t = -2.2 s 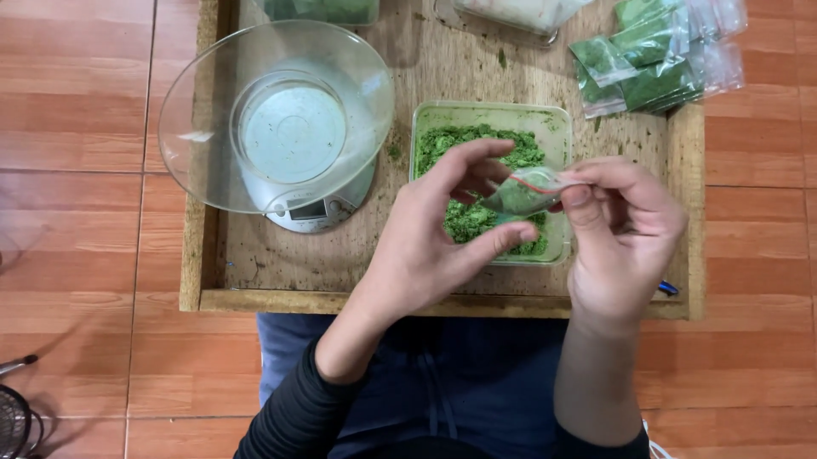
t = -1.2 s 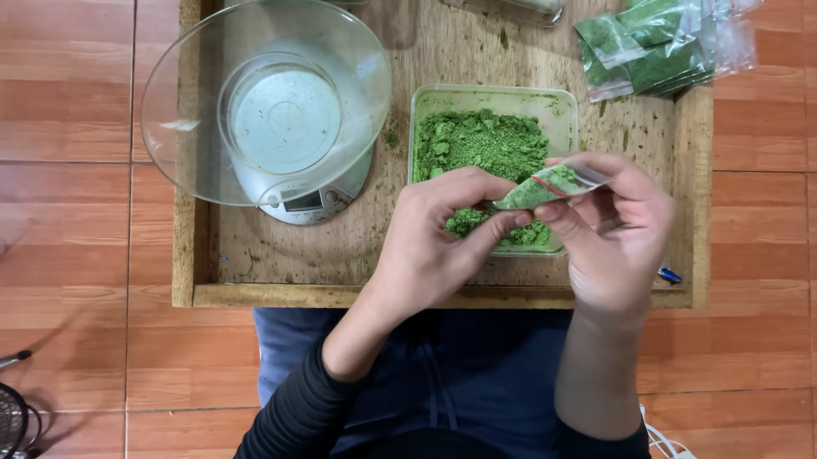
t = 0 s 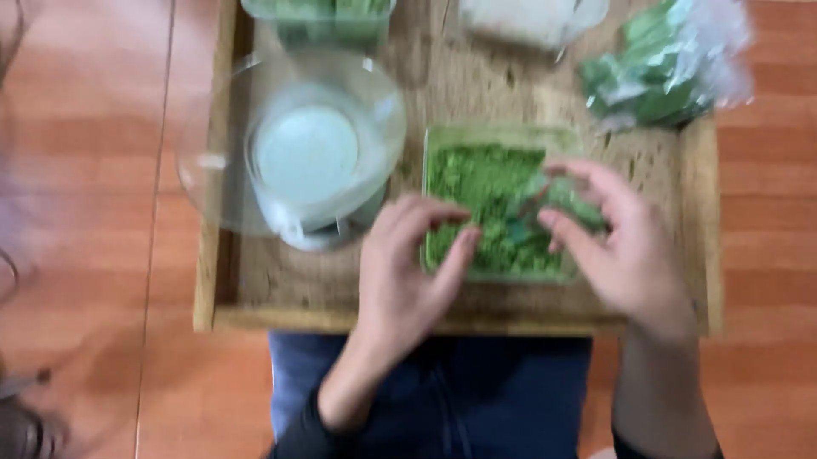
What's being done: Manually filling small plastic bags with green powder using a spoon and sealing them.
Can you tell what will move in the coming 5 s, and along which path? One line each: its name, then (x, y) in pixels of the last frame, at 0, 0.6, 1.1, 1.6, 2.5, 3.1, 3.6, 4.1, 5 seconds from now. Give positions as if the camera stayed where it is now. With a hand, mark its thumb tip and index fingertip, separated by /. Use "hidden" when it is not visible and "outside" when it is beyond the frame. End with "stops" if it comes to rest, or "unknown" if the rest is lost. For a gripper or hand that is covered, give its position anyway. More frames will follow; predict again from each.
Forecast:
small zip bag filled with green powder: (562, 200) (553, 202) (550, 202) (563, 197) (562, 179) (530, 195) (526, 198) (532, 210) (632, 30)
left hand: (474, 229)/(466, 223) (480, 221)/(477, 216) (478, 218)/(477, 208) (477, 225)/(476, 212) (540, 184)/(537, 184) (532, 211)/(515, 180) (543, 227)/(530, 207) (530, 236)/(521, 226) (491, 233)/(509, 206)
right hand: (543, 217)/(543, 169) (537, 211)/(529, 195) (532, 211)/(527, 191) (542, 204)/(544, 189) (577, 198)/(550, 158) (564, 193)/(547, 184) (564, 186)/(549, 183) (556, 212)/(553, 198) unknown

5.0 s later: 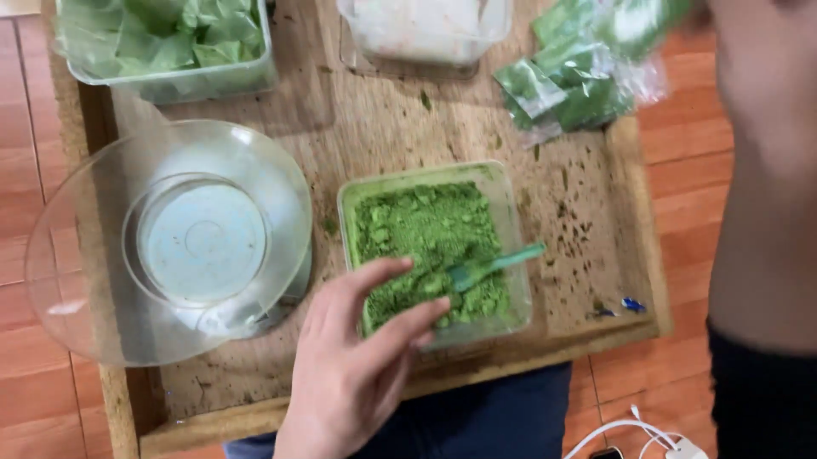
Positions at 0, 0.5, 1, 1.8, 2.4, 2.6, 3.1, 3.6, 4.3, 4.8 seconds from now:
small zip bag filled with green powder: (538, 62) outside outside outside outside outside outside outside hidden hidden
nearly empty zip bag with green residue: (530, 89) (530, 89) (530, 89) (521, 61) (521, 333) (489, 354) (395, 398) (396, 399) (469, 348) (491, 365)
small sealed packet of green powder: (532, 122) (532, 122) (532, 122) (532, 122) (532, 122) (532, 122) (525, 121) (553, 23) (570, 79) (570, 79)
left hand: (426, 332)/(439, 301) (401, 332)/(387, 307) (411, 323)/(397, 301) (418, 347)/(410, 330) (520, 356)/(493, 275) (501, 358)/(514, 298) (419, 375)/(428, 366) (415, 391)/(441, 374) (484, 396)/(468, 258) (486, 396)/(499, 364)

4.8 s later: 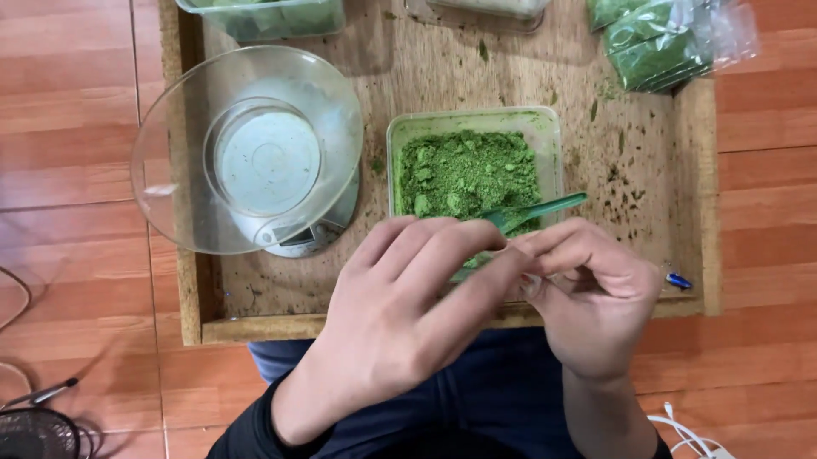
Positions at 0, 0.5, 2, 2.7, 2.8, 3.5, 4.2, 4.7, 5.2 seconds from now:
nearly empty zip bag with green residue: (511, 274) (474, 273) (435, 209) (431, 160) (434, 165) (432, 179) (435, 205) (422, 204) (437, 199)
left hand: (501, 281)/(517, 259) (477, 304)/(492, 291) (428, 213)/(452, 152) (434, 188)/(410, 143) (433, 189)/(409, 145) (435, 199)/(419, 155) (449, 212)/(437, 168) (483, 229)/(457, 153) (457, 212)/(439, 158)
right hand: (510, 265)/(529, 273) (475, 293)/(501, 264) (504, 210)/(490, 190) (532, 128)/(525, 110) (509, 144)/(502, 134) (482, 206)/(495, 173) (461, 230)/(479, 211) (457, 218)/(471, 193) (493, 192)/(504, 156)

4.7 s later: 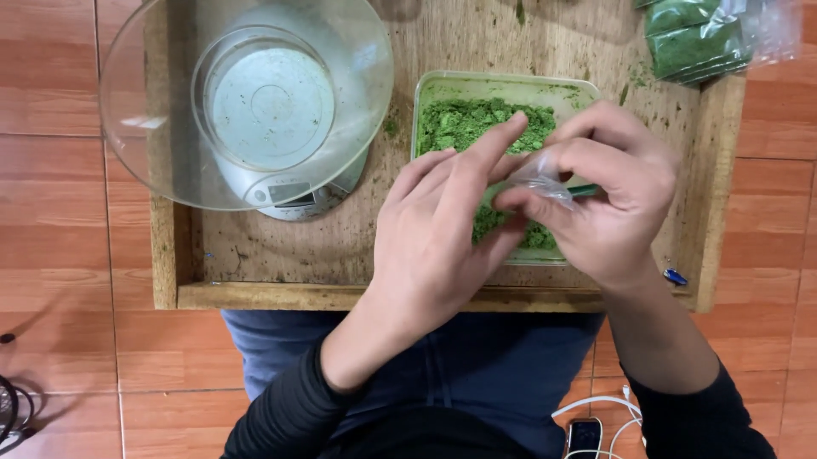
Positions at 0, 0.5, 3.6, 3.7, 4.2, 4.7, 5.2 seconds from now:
clear zip bag with red seal line: hidden hidden hidden (520, 113) (511, 234) (519, 254) (535, 287)
left hand: (518, 213)/(515, 125) (503, 193)/(493, 129) (453, 210)/(450, 166) (463, 203)/(454, 142) (493, 242)/(494, 218) (506, 275)/(519, 254) (503, 322)/(525, 306)
right hand: (506, 200)/(514, 173) (536, 173)/(556, 135) unknown

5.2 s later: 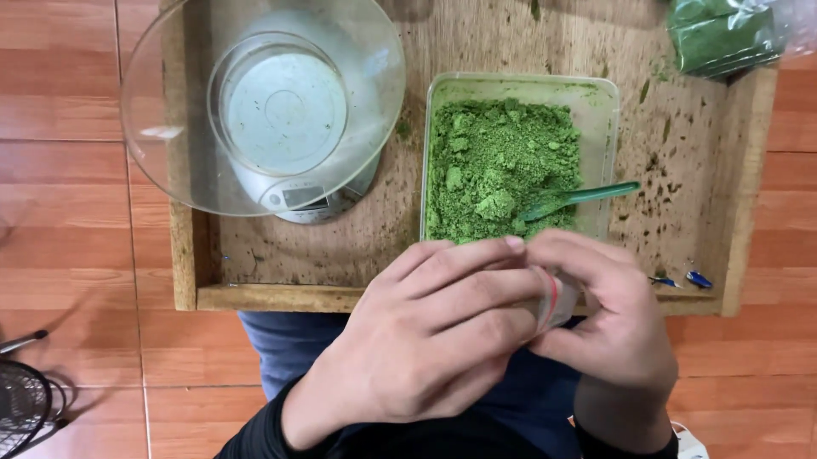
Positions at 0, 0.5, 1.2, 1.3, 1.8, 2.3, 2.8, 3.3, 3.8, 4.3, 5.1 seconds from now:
clear zip bag with red seal line: (549, 300) (537, 288) (496, 246) (497, 244) (500, 249) (506, 239) (524, 220) (534, 210) (526, 282) (455, 245) (438, 246)
green plastic spoon: (577, 196) (577, 196) (577, 196) (577, 196) (577, 196) (577, 196) (577, 196) (577, 196) (577, 196) (577, 196) (567, 230)
left hand: (515, 337)/(538, 319) (511, 301)/(523, 275) (501, 265)/(515, 248) (498, 262)/(512, 244) (503, 269)/(512, 251) (532, 263)/(529, 190) (512, 236)/(521, 199) (489, 232)/(486, 205) (553, 317)/(557, 259) (496, 267)/(480, 222) (474, 278)/(458, 208)
right hand: (511, 325)/(508, 266) (491, 299)/(495, 273) (528, 264)/(532, 251) (529, 260)/(527, 248) (524, 253)/(523, 246) (532, 242)/(534, 232) (544, 231)/(543, 231) (570, 233)/(573, 232) (555, 316)/(552, 299) (661, 191)/(673, 187) (563, 217)/(559, 223)

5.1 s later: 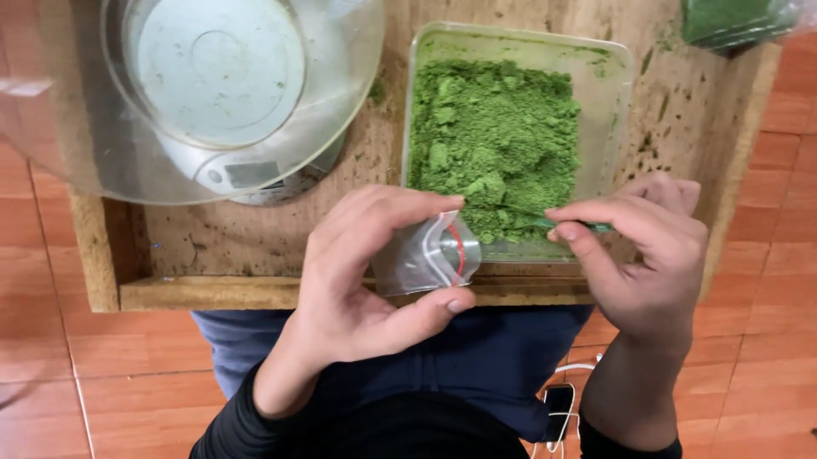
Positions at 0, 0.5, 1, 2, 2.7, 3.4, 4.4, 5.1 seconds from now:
clear zip bag with red seal line: (428, 255) (433, 259) (407, 262) (456, 223) (532, 198) (540, 186) (539, 196) (519, 212)
green plastic spoon: (562, 223) (574, 223) (534, 225) (597, 186) (665, 175) (760, 179) (619, 217) (640, 195)
left hand: (471, 297)/(452, 207) (472, 290)/(446, 212) (451, 286)/(420, 212) (488, 239)/(466, 186) (569, 224)/(546, 150) (574, 214)/(552, 138) (575, 238)/(567, 144) (546, 239)/(530, 159)
right hand: (561, 211)/(555, 217) (588, 204)/(575, 213) (549, 212)/(540, 222) (635, 167)/(605, 169) (680, 136)/(646, 128) outside/(752, 157) (616, 190)/(594, 200) (653, 172)/(619, 177)

